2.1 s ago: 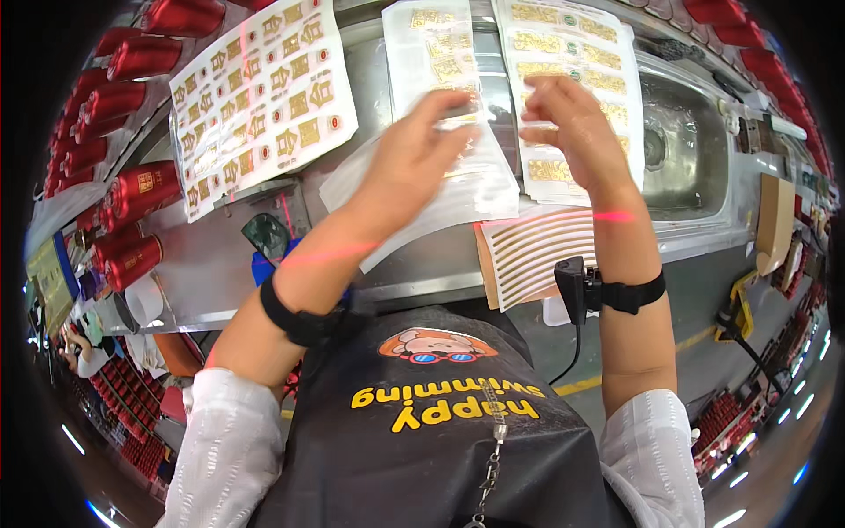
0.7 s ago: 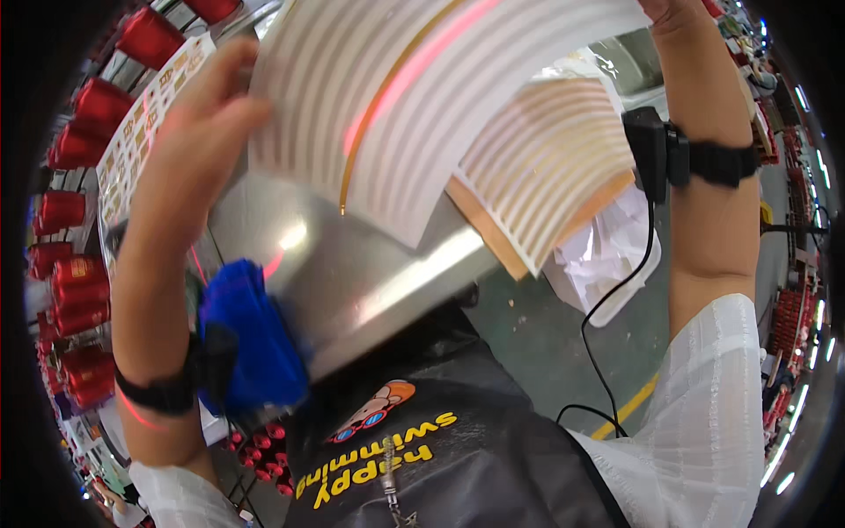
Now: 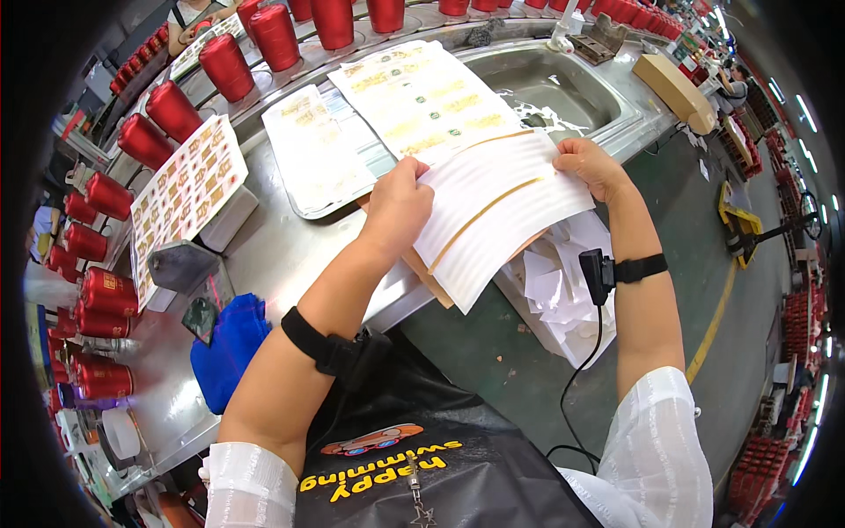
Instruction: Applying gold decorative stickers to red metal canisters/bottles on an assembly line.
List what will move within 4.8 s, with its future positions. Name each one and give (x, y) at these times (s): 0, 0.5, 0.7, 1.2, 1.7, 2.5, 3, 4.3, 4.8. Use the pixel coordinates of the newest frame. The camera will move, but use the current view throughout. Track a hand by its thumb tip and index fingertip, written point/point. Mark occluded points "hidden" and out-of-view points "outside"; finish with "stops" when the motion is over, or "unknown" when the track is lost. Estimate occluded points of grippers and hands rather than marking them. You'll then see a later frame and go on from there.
white backing sheet with curved gold strips: (494, 211) (480, 216) (482, 216) (494, 216) (490, 218) (463, 231) (432, 251) hidden (417, 242)
dark green squeegee: (201, 318) (201, 318) (201, 318) (201, 318) (201, 318) (201, 318) (201, 318) (181, 298) hidden
left hand: (418, 190)/(422, 175) (395, 232)/(375, 203) (401, 218)/(386, 183) (404, 210)/(401, 184) (408, 206)/(408, 184) (392, 212)/(394, 198) (322, 281)/(312, 232) (189, 386)/(181, 374) (181, 398)/(177, 390)
right hand: (556, 165)/(553, 164) (552, 159)/(547, 144) (551, 164)/(539, 154) (563, 184)/(547, 159) (570, 190)/(551, 163) (550, 186)/(534, 166) (517, 161)/(505, 137) (187, 311)/(165, 286) (177, 67)/(164, 76)

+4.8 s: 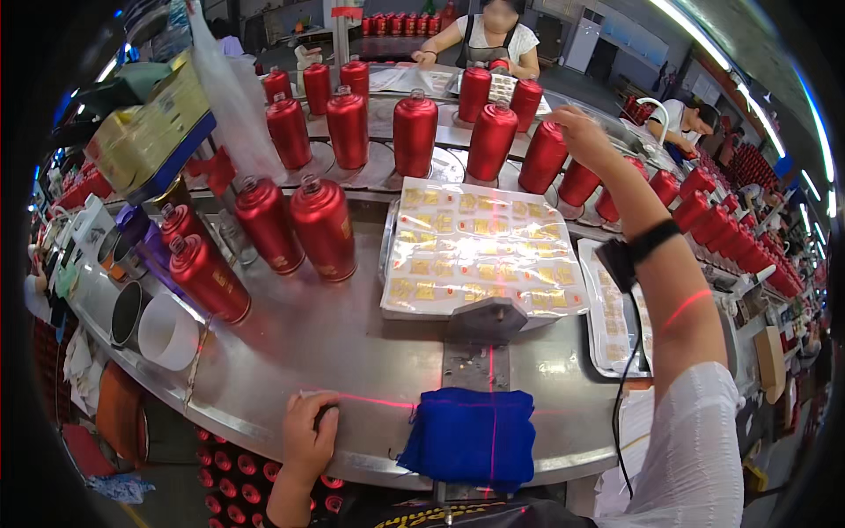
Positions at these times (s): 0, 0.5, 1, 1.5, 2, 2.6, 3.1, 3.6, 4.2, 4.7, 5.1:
red metal bottle: (544, 156) (536, 159) (591, 258) (483, 430) (486, 398) (488, 402) (488, 402) (484, 404) (486, 402) (487, 402) (476, 401)
gold character sticker: hidden hidden hidden hidden (539, 222) (539, 222) (539, 222) (539, 222) (534, 214) (564, 209) (605, 282)
left hand: (332, 414)/(333, 404) (343, 420)/(343, 411) (411, 437)/(377, 349) (478, 382)/(498, 379) (496, 355)/(486, 336) (493, 473)/(459, 398) (489, 476)/(449, 398) (484, 471)/(451, 399) (482, 470)/(446, 399) (484, 467)/(451, 397) (475, 462)/(443, 397)
right hand: (562, 130)/(543, 120) (548, 123)/(556, 123) (643, 200)/(650, 198) (531, 367)/(517, 345) (527, 383)/(522, 347) (577, 378)/(560, 347) (560, 226)/(569, 235) (539, 213)/(550, 212) (545, 200)/(548, 198) (563, 182)/(567, 178) (606, 265)/(609, 264)

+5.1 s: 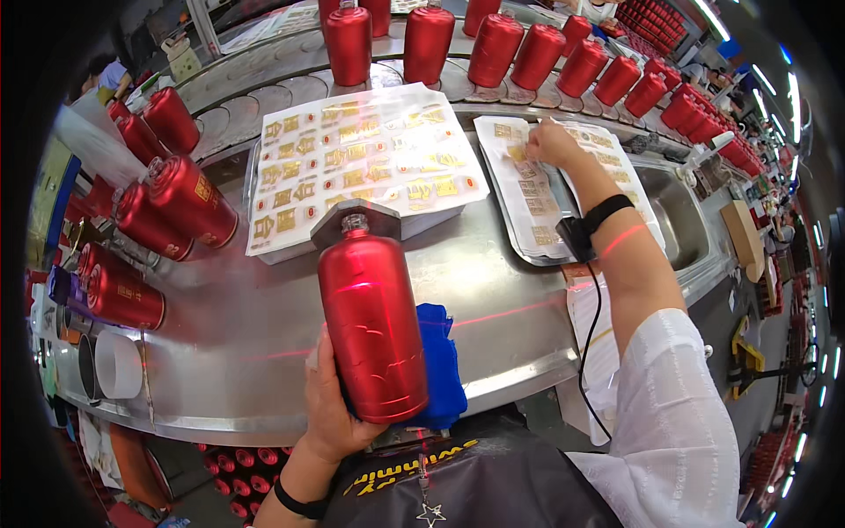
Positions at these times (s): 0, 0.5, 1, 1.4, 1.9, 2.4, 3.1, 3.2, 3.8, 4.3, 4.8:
gold character sticker: (520, 154) (493, 172) (370, 490) (351, 381) (347, 352) (354, 347) (353, 340) (354, 340) (359, 333) stops
left hand: (396, 396)/(325, 329) (406, 407)/(323, 329) (406, 406)/(327, 332) (380, 341)/(327, 277) (381, 332)/(330, 271) (371, 330)/(331, 270) (378, 332)/(332, 270) (377, 332)/(330, 270) (366, 298)/(329, 249) (365, 282)/(335, 241) (368, 295)/(335, 241)
right hand: (532, 142)/(536, 140) (532, 141)/(541, 136) (508, 276)/(517, 265) (390, 267)/(397, 257) (377, 262)/(391, 249) (378, 260)/(394, 248) (376, 259)/(391, 247) (375, 258)/(391, 247) (401, 293)/(414, 230) (394, 299)/(412, 234) (396, 300)/(409, 228)

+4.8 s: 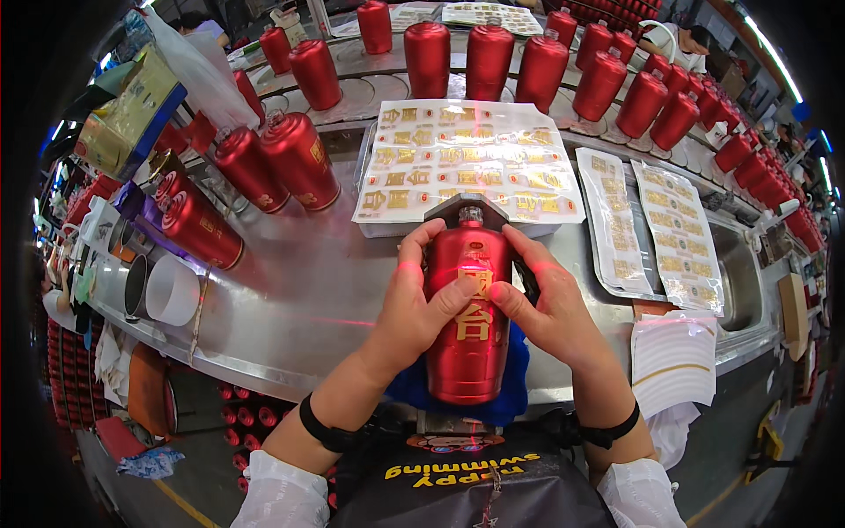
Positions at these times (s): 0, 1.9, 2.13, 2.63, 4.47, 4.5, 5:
dark green squeegee: hidden hidden hidden hidden (465, 304) (461, 334) (522, 317)
left hand: (471, 280)/(442, 229) (461, 231)/(455, 220) (464, 243)/(455, 220) (464, 240)/(455, 219) (442, 381)/(445, 322) (433, 381)/(436, 322) (479, 385)/(489, 288)

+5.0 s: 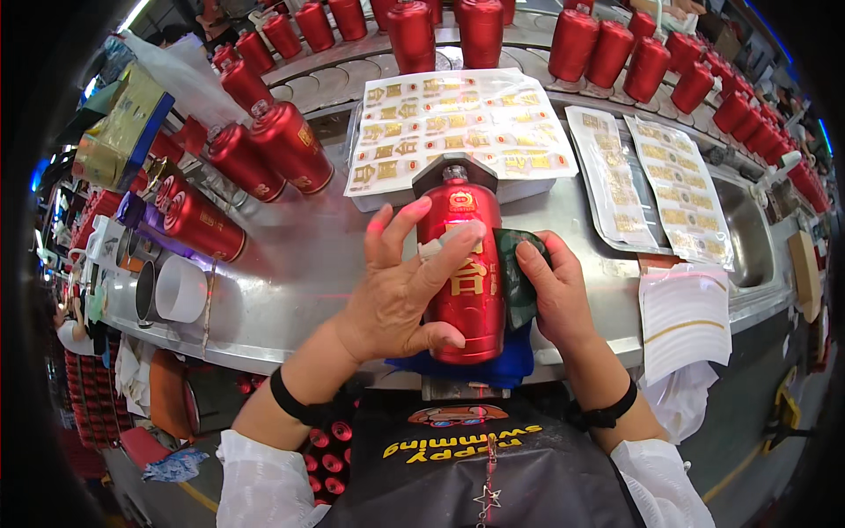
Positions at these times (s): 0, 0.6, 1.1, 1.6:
gold character sticker: (466, 255) (455, 251) (448, 252) (433, 264)
dark green squeegee: (518, 272) (479, 285) (455, 292) hidden
left hand: (474, 341)/(476, 241) (474, 348)/(421, 262) (469, 352)/(416, 270) (460, 350)/(408, 270)
right hand: (522, 246)/(514, 247) (483, 283)/(479, 257) (495, 289)/(496, 270) (725, 222)/(724, 215)

